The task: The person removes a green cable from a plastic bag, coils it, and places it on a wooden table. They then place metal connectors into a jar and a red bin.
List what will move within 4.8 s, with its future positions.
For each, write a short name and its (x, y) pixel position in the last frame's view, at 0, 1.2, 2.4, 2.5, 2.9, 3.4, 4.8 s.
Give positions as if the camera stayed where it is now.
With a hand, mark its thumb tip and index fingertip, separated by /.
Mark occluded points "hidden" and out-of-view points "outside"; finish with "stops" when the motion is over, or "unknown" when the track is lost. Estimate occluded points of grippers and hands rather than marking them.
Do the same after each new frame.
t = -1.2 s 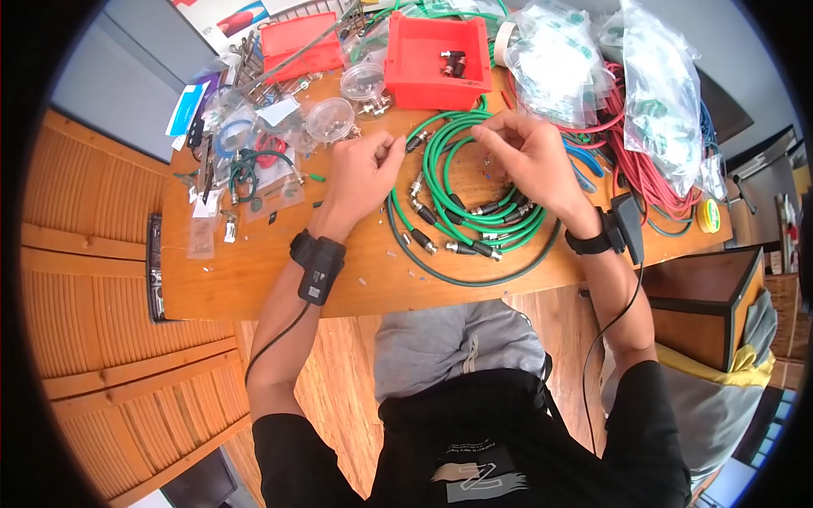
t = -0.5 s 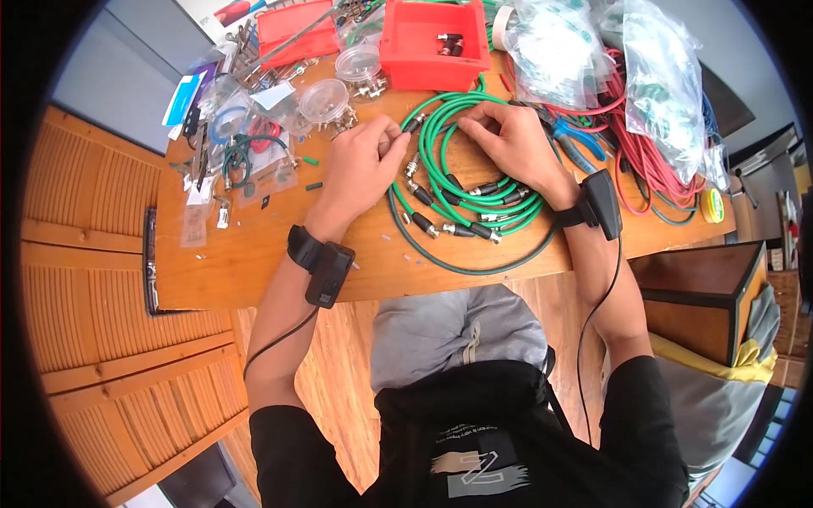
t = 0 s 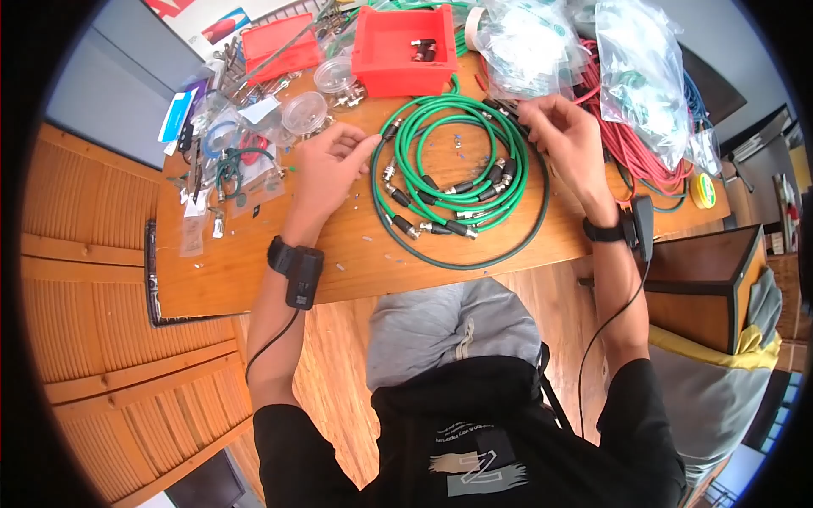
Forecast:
left hand: (378, 140)/(367, 142) (402, 233)/(391, 177) (397, 233)/(395, 172) (398, 233)/(394, 172) (400, 227)/(382, 187) (399, 218)/(399, 179) (390, 245)/(391, 204)
right hand: (524, 109)/(523, 114) (511, 148)/(516, 117) (454, 34)/(458, 24) (475, 53)/(475, 43) (485, 137)/(489, 114) (482, 135)/(471, 106) (438, 82)/(444, 77)

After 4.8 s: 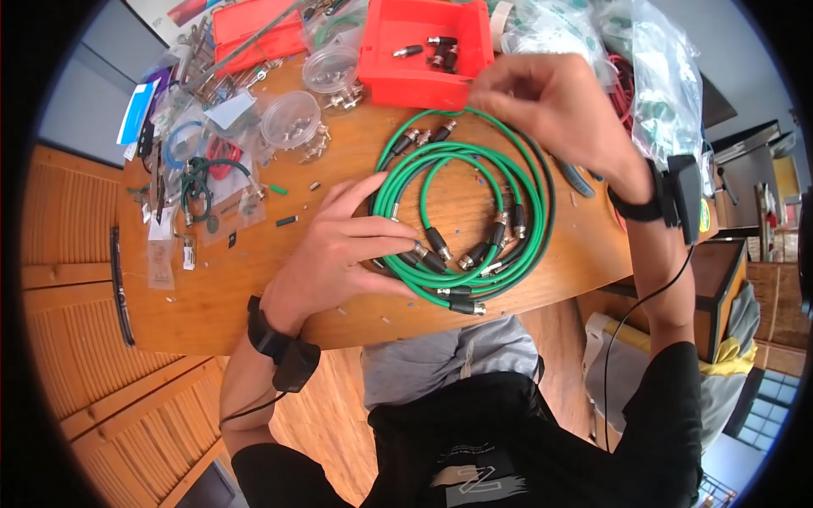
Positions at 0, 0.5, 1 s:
black connector with green cable stub: (441, 133) (444, 138) (473, 49)
right hand: (479, 101)/(481, 92) (464, 141)/(452, 126) (489, 66)/(486, 48)

